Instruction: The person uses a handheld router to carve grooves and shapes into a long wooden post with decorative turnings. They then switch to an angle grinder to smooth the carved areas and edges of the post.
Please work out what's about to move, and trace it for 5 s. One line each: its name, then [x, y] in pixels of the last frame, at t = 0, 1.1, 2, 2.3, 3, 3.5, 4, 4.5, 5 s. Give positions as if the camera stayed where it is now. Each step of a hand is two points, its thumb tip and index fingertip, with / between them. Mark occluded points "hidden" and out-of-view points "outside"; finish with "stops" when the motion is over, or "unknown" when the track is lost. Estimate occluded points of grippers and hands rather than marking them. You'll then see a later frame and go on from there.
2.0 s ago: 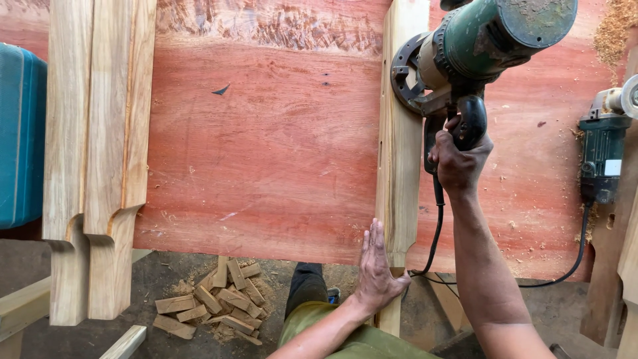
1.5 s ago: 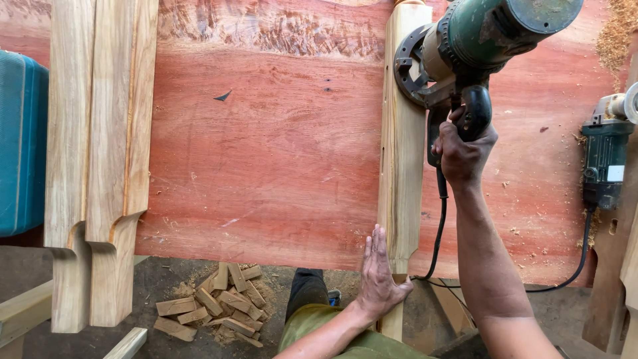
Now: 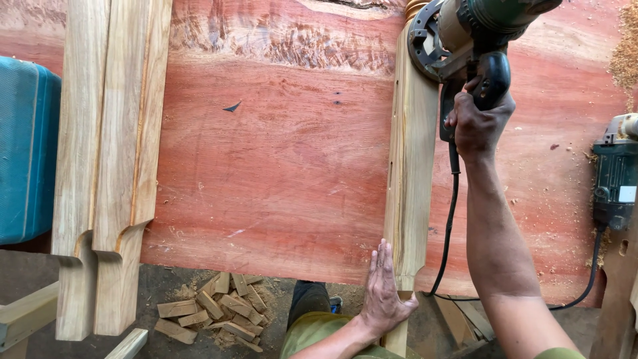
green handheld router: [476, 25] [511, 13] [562, 153] [542, 178] [553, 194] [557, 198] stops
wooden post with turned end: [412, 155] [412, 141] [368, 135] [368, 130] [369, 129] [362, 115] [354, 91] [352, 175] [358, 307]
teal angle grinder: [617, 173] [617, 173] [617, 173] [617, 173] [617, 173] [632, 165] outside outside outside
left hand: [411, 295]/[388, 248] [413, 290]/[383, 248] [328, 271]/[312, 220] [340, 257]/[311, 223] [369, 191]/[331, 172] [371, 174]/[317, 146] [354, 162]/[306, 138] [337, 256]/[300, 228] [280, 354]/[306, 312]
right hand: [461, 93]/[467, 91] [494, 68]/[500, 70] [584, 207]/[574, 188] [540, 241]/[542, 222] [532, 263]/[543, 245] [595, 191]/outside outside outside outside

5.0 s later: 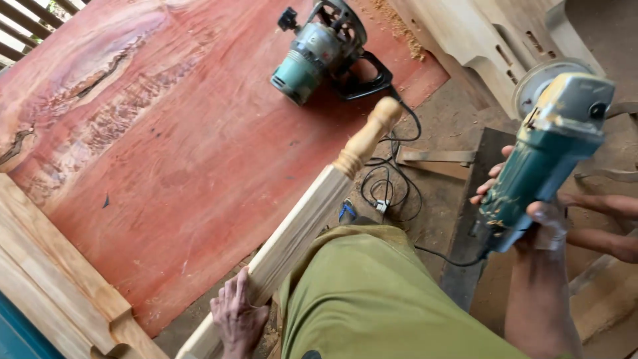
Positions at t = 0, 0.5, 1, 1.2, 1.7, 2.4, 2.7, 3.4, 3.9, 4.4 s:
green handheld router: [319, 50] [319, 50] [319, 50] [319, 50] [320, 35] hidden hidden hidden hidden hidden
wooden post with turned end: [294, 234] [277, 210] [280, 191] [279, 191] [279, 191] [279, 191] [279, 191] [279, 191] [277, 191] [251, 197]
teal angle grinder: [543, 155] [538, 182] [473, 141] [470, 123] [475, 132] [440, 117] [416, 150] [402, 188] [421, 205] [497, 189]
left hand: [260, 306]/[244, 268] [260, 252]/[235, 228] [255, 230]/[239, 207] [252, 48]/[251, 58] outside/[296, 7] [326, 94]/[335, 98] [422, 236]/[423, 211] [395, 269]/[381, 241] [254, 211]/[247, 191] [254, 217]/[238, 197]
right hand: [532, 210]/[507, 151] [528, 207]/[508, 177] [460, 154]/[453, 138] [452, 140]/[449, 124] [452, 147]/[451, 141] [436, 134]/[423, 117] [413, 158]/[397, 148] [398, 201]/[386, 191] [410, 222]/[406, 211] [513, 213]/[473, 189]

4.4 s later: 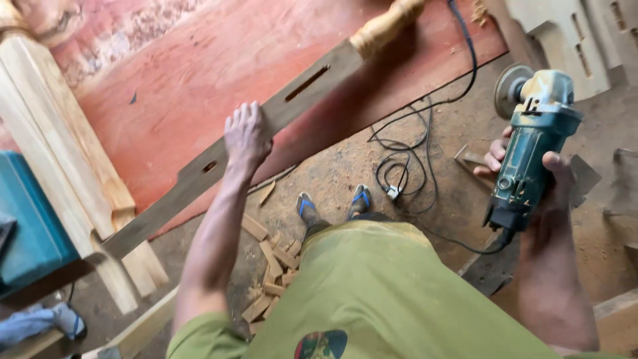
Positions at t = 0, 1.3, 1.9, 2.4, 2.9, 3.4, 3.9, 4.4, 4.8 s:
wooden post with turned end: [267, 118] [275, 58] [270, 38] [267, 31] [268, 38] [271, 46] [267, 42] [271, 51] [271, 53]
teal angle grinder: [531, 145] hidden outside outside outside outside hidden hidden hidden
left hand: [266, 138]/[255, 111] [261, 43]/[285, 32] [312, 73]/[260, 61] [323, 93]/[281, 76] [327, 88]/[268, 73] [322, 104]/[271, 78] [301, 84]/[267, 79] [292, 90]/[269, 82] [292, 92]/[270, 85]

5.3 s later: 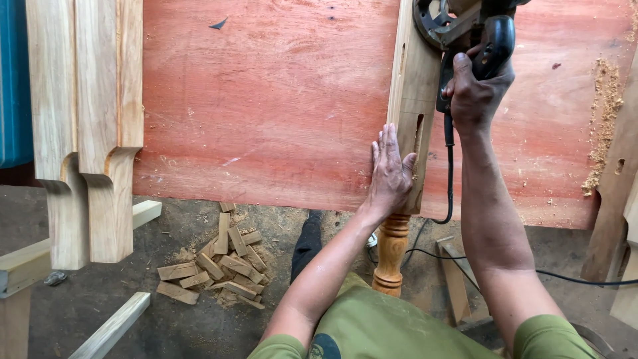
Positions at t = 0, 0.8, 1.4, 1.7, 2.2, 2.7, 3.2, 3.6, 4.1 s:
green handheld router: [471, 14] [464, 61] [451, 134] [444, 173] [436, 228] [427, 257] [421, 273] [421, 271] [425, 252]
wooden post with turned end: [413, 95] [408, 101] [403, 136] [400, 156] [393, 185] [385, 198] [384, 203] [383, 204] [384, 195]
left hand: [413, 155]/[392, 127] [402, 153]/[390, 127] [391, 248]/[373, 234] [394, 253]/[392, 248] [395, 251]/[385, 239] [390, 251]/[384, 240] [388, 246]/[381, 232] stops
right hand: [460, 53]/[468, 59] [443, 103]/[450, 106] [440, 154]/[445, 156] [436, 186]/[441, 187] [429, 234]/[435, 232] [425, 263]/[431, 263] [423, 279]/[430, 277] [426, 277]/[432, 275] [429, 262]/[435, 261]

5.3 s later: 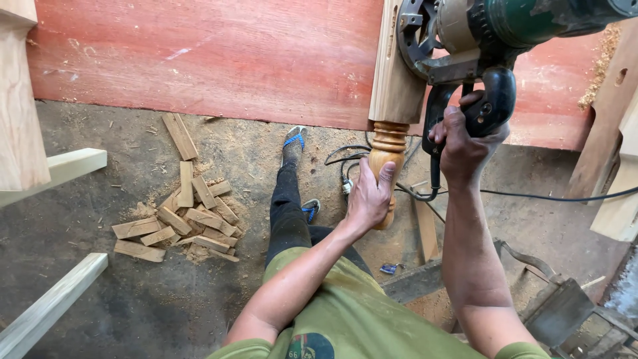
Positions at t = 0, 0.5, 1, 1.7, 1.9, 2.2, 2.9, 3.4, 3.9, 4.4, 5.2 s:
green handheld router: [477, 32] outside outside outside outside outside outside outside outside outside outside
wooden post with turned end: [396, 55] [401, 40] [408, 15] outside outside outside outside outside outside outside outside
left hand: [390, 161]/[380, 165] [388, 158]/[379, 164] [389, 156]/[379, 160] [390, 160]/[377, 166] [391, 159]/[376, 167] [392, 159]/[380, 167] [391, 158]/[378, 168] [391, 158]/[376, 166] [390, 157]/[376, 168] [389, 155]/[378, 165] [388, 147]/[356, 126]
right hand: [449, 108]/[457, 105] [457, 76]/[466, 72] [465, 36]/[475, 30] outside outside outside outside outside outside outside [570, 64]/[584, 62]

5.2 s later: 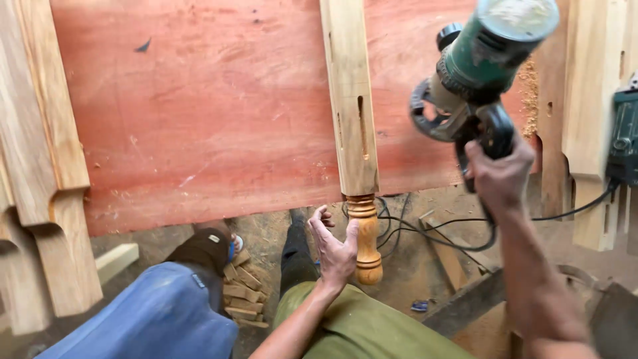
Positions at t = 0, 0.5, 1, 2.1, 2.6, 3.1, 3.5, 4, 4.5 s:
green handheld router: [474, 80] [517, 60] [510, 75] [494, 100] stops
wooden post with turned end: [349, 85] [353, 78] [333, 82] [315, 162] [315, 171] [317, 179] [316, 161] [304, 118] outside
left hand: [353, 220]/[326, 206] [383, 181]/[331, 153] [358, 156]/[311, 129] [328, 224]/[299, 221] [327, 225]/[300, 221] [327, 223]/[300, 220] [335, 247]/[305, 233] [330, 149]/[285, 129] [340, 21]/outside
right hand: [468, 137]/[479, 134] [525, 107]/[521, 100] [467, 134]/[499, 118] [370, 132]/[373, 118] unknown

